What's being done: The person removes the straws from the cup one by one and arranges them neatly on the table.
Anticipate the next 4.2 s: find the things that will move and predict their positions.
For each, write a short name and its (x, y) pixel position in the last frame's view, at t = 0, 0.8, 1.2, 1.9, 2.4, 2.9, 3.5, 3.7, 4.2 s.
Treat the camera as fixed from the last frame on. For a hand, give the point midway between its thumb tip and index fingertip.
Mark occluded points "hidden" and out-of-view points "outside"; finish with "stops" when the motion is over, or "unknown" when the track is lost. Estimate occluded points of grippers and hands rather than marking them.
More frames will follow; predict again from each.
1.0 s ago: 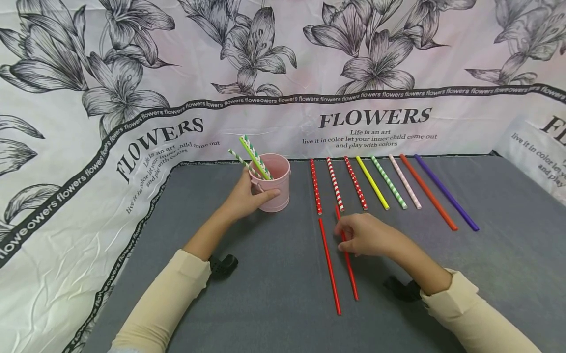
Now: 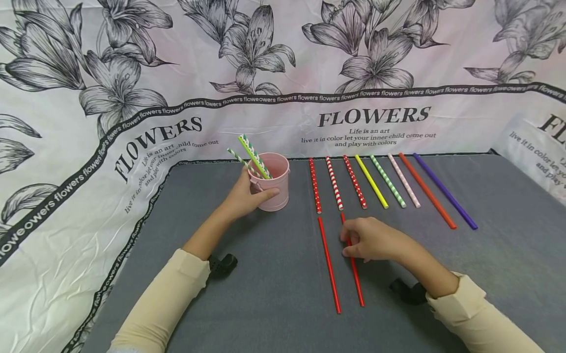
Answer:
white straw with small pattern: hidden hidden hidden hidden hidden hidden (252, 155) (254, 155) (264, 145)
right hand: (346, 248) (306, 202) (270, 165) (264, 168) (266, 169) (266, 170) (265, 167) (265, 164) (269, 149)

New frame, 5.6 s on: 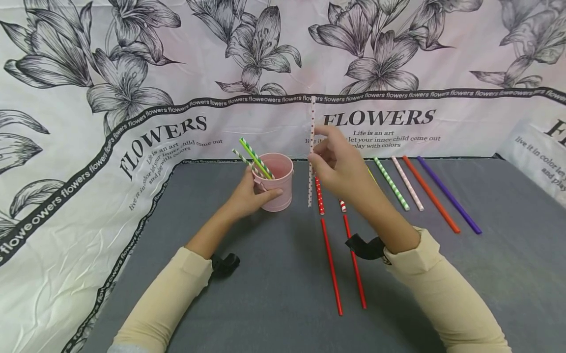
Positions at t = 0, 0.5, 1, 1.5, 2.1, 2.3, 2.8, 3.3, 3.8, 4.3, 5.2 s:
white straw with small pattern: (311, 153) (334, 174) (351, 193) (362, 216) (378, 244) (381, 249) (384, 258) stops
right hand: (314, 145) (335, 160) (351, 176) (360, 196) (370, 220) (372, 227) (374, 237) (375, 239) (359, 219) (310, 168) (268, 169)

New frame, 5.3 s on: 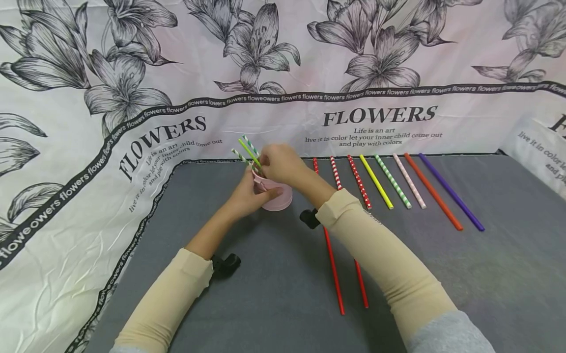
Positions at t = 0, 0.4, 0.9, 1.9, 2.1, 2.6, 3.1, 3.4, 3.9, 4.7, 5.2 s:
lime green straw: (255, 158) (255, 161) (256, 158) (264, 141) (266, 139) (269, 137) (281, 129) (288, 126) (295, 148) (316, 172) (344, 184)
right hand: (268, 170) (273, 175) (269, 170) (270, 149) (271, 147) (273, 142) (283, 135) (289, 128) (297, 138) (313, 162) (341, 173)

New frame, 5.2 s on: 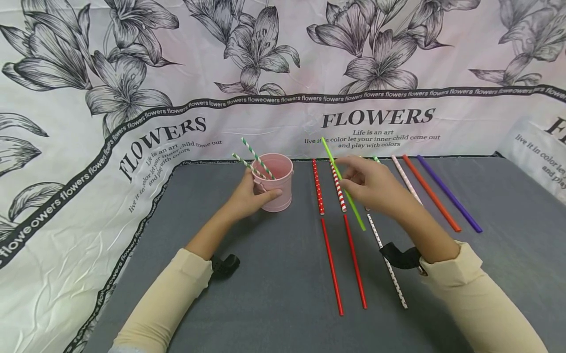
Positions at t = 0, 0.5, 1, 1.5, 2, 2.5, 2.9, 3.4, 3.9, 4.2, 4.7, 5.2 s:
lime green straw: (343, 184) (369, 204) (393, 226) (404, 247) (414, 255) stops
right hand: (340, 174) (365, 193) (386, 214) (395, 233) (403, 241) (405, 241) (401, 226) (364, 199) (301, 178) (280, 170) (266, 174) (267, 176)

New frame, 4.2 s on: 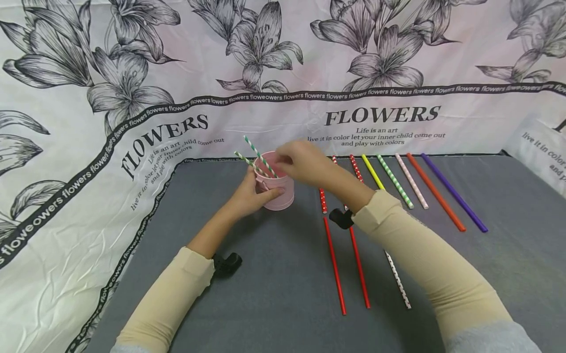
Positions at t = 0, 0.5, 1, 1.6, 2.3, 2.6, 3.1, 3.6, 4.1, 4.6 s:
green and white striped straw: (250, 164) (250, 164) (251, 164) (259, 157) (284, 133) (306, 122) (349, 158) (375, 178) (401, 199) (421, 223)
right hand: (282, 169) (268, 173) (269, 175) (269, 167) (286, 137) (306, 129) (348, 158) (372, 167) (396, 185) (411, 206)

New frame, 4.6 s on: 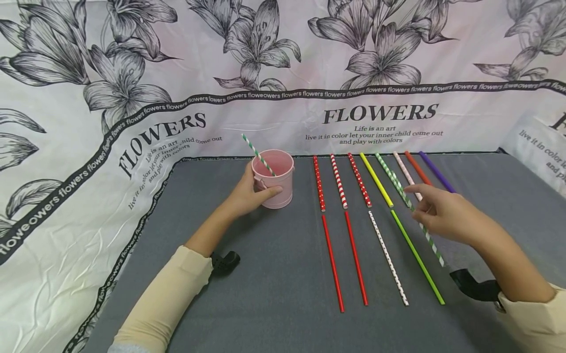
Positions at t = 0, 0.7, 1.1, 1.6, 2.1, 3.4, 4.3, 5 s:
green and white striped straw: (418, 221) (430, 247) (436, 252) stops
right hand: (409, 204) (419, 231) (426, 237) (426, 236) (418, 223) (278, 167) (271, 164) (271, 154)

